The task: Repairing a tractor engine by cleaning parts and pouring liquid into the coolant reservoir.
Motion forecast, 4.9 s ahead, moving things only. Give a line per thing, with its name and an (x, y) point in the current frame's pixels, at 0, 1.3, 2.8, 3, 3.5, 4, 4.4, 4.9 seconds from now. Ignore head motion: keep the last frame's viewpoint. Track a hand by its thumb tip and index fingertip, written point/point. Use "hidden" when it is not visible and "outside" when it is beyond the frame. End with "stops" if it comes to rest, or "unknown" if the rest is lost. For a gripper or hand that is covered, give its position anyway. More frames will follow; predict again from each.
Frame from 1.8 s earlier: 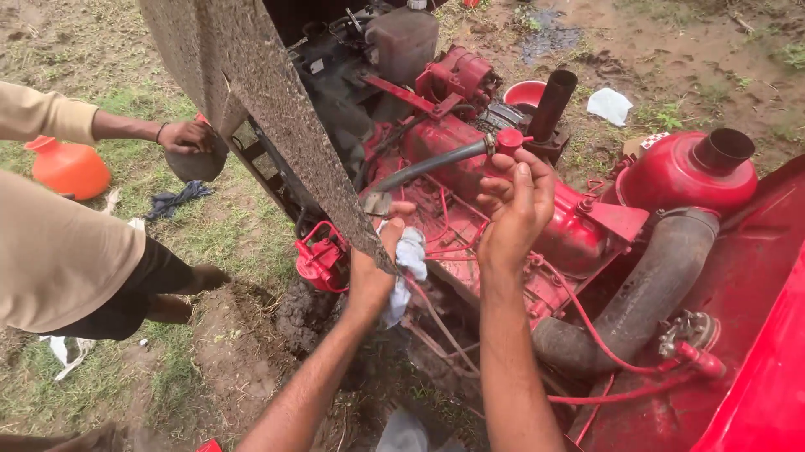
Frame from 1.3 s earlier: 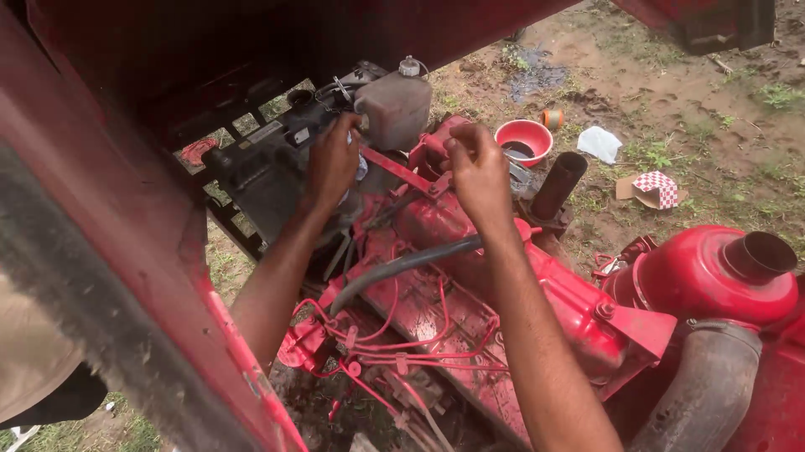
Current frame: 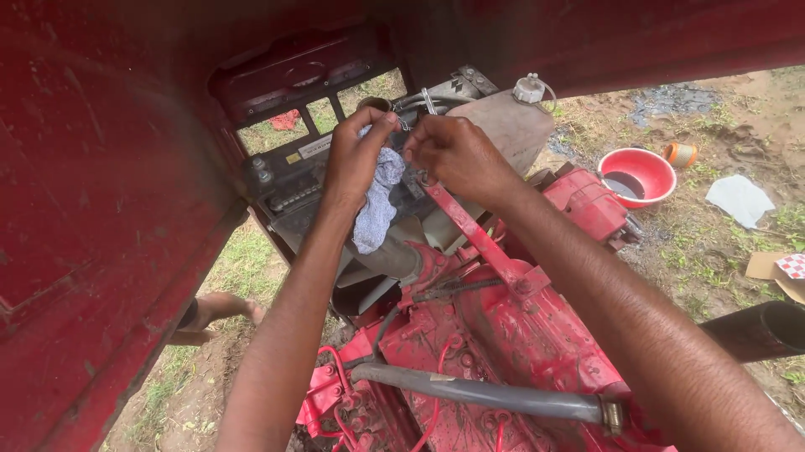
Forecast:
light blue cloth rag: (376, 203) (375, 194) (379, 119) (352, 132) (346, 121) (397, 105) stops
left hand: (392, 115)/(398, 132) (366, 109)/(376, 133) (393, 126)/(388, 87) (359, 117)/(368, 113) (365, 111)/(359, 98) (396, 116)/(386, 89) stops
right hand: (412, 156)/(412, 157) (394, 149)/(419, 136) (407, 105)/(400, 100) (440, 84)/(429, 93) (434, 109)/(429, 93) (435, 106)/(435, 84) (411, 101)/(423, 93) (409, 95)/(414, 86)

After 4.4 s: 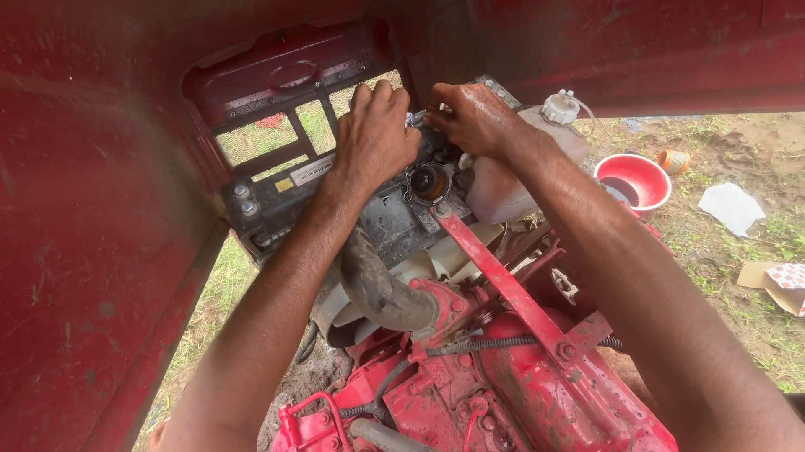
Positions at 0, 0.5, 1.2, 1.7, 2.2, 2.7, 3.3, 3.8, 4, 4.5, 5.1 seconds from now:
light blue cloth rag: (411, 121) (410, 117) (409, 127) (414, 124) (412, 126) (411, 128) (398, 128) (415, 197) (506, 394) outside hidden
left hand: (408, 132)/(397, 102) (406, 129)/(397, 107) (415, 136)/(400, 118) (418, 132)/(403, 119) (415, 135)/(401, 122) (414, 137)/(405, 115) (405, 123)/(398, 120) (429, 155)/(438, 148) (518, 371)/(526, 337) outside unknown
right hand: (426, 118)/(439, 109) (425, 112)/(430, 100) (428, 129)/(449, 121) (426, 118)/(445, 115) (427, 122)/(452, 120) (430, 122)/(449, 117) (493, 133)/(499, 126) (786, 397)/(776, 367) outside unknown

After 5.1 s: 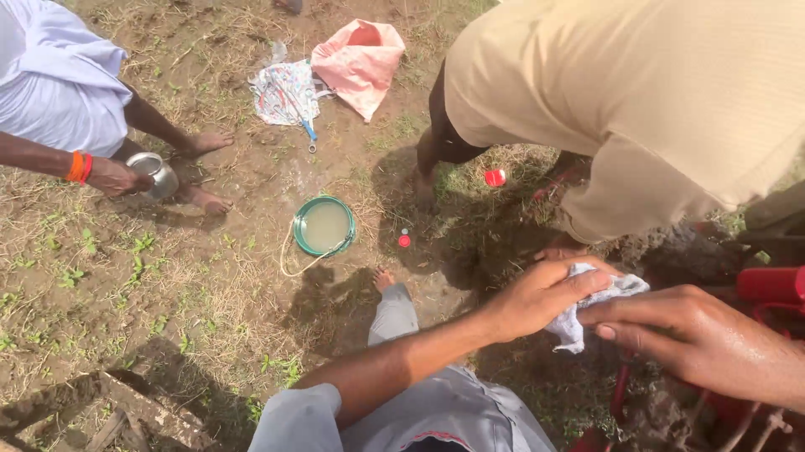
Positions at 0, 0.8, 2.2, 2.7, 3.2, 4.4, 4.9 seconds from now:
light blue cloth rag: (589, 301) (367, 136) (340, 152) (304, 140) (238, 119) (436, 245) (488, 377)
green-handled screwdriver: hidden hidden (334, 124) hidden hidden (465, 205) (554, 331)
left hand: (599, 279)/(618, 289) (369, 127)/(379, 130) (333, 154)/(336, 146) unknown
right hand: (615, 344)/(595, 328) (405, 83)/(402, 81) (349, 124)/(347, 130) (465, 20)/(461, 27) unknown

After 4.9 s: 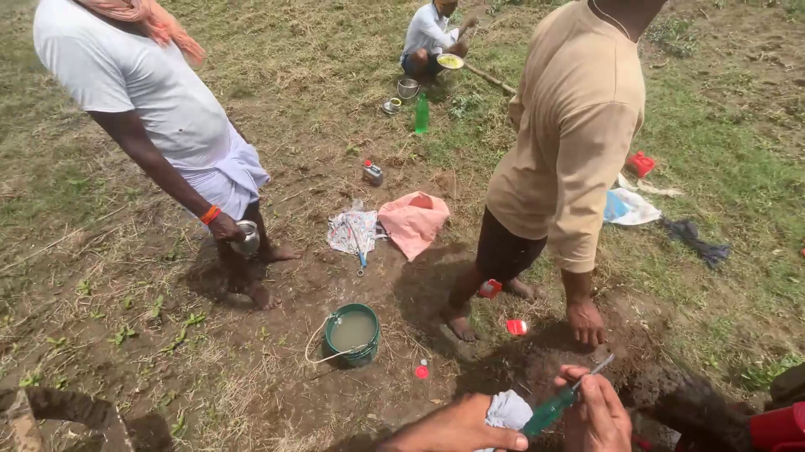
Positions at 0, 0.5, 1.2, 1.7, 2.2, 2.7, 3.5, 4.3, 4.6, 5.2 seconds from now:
light blue cloth rag: (507, 416) outside outside outside outside outside outside outside outside outside
green-handled screwdriver: (565, 398) (553, 442) outside outside outside outside hidden outside outside outside
left hand: (518, 443)/(508, 429) outside outside outside outside outside outside outside outside outside
right hand: (590, 384)/(574, 375) (548, 431)/(553, 436) outside outside outside outside outside outside outside outside

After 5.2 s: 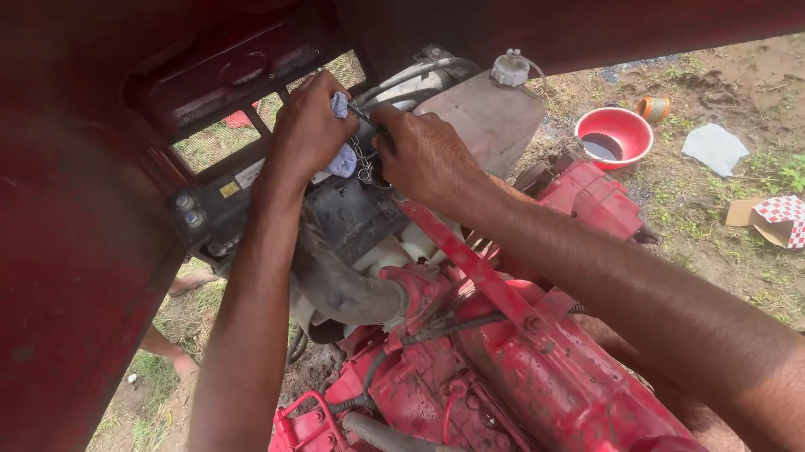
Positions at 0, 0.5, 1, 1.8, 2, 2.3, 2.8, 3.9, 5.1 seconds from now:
light blue cloth rag: (341, 141) (337, 142) (340, 145) (338, 142) (338, 144) (338, 145) (339, 144) (341, 146) (323, 131)
green-handled screwdriver: (366, 119) (357, 116) hidden hidden hidden hidden (361, 127) (401, 140) (366, 164)
left hand: (352, 118)/(338, 100) (349, 124)/(332, 101) (349, 123)/(335, 102) (350, 120)/(338, 102) (352, 120)/(338, 101) (363, 123)/(340, 102) (341, 117)/(338, 100) (344, 114)/(350, 104) (314, 61)/(333, 90)
right hand: (377, 141)/(380, 127) (377, 137)/(377, 127) (381, 135)/(368, 124) (379, 170)/(363, 115) (371, 140)/(365, 121) (380, 163)/(366, 130) (360, 142)/(357, 116) (378, 117)/(363, 110) (316, 82)/(332, 84)

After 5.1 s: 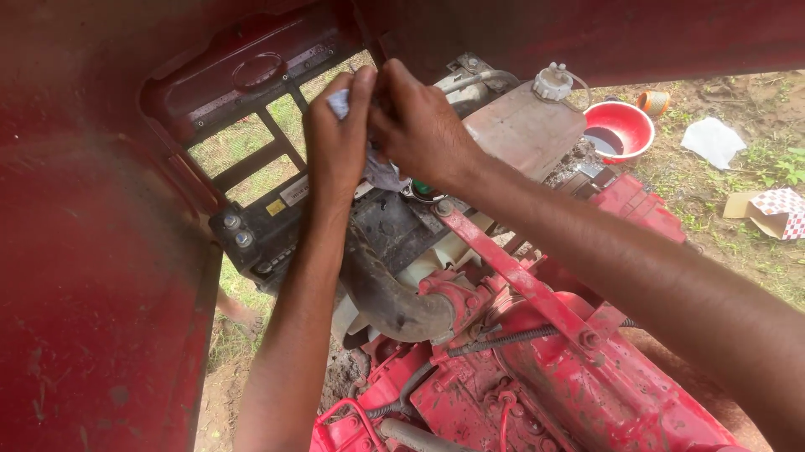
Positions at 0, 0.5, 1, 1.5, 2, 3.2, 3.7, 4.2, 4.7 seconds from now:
light blue cloth rag: (367, 148) (353, 116) (386, 144) (379, 128) (382, 137) (385, 137) (393, 131) (387, 125) (389, 125)
green-handled screwdriver: (418, 183) (354, 158) (366, 175) (362, 172) (362, 189) (363, 188) (369, 185) (364, 179) (366, 176)
left hand: (362, 78)/(376, 106) (358, 106)/(342, 64) (394, 138)/(381, 121) (389, 134)/(375, 119) (387, 131)/(374, 118) (392, 130)/(377, 113) (399, 132)/(386, 116) stops
right hand: (370, 102)/(383, 102) (411, 125)/(406, 109) (406, 120)/(419, 111) (403, 124)/(423, 115) (400, 118)/(416, 111) (402, 116)/(420, 109) (410, 122)/(431, 116) (409, 118)/(434, 113) (411, 112)/(432, 106)

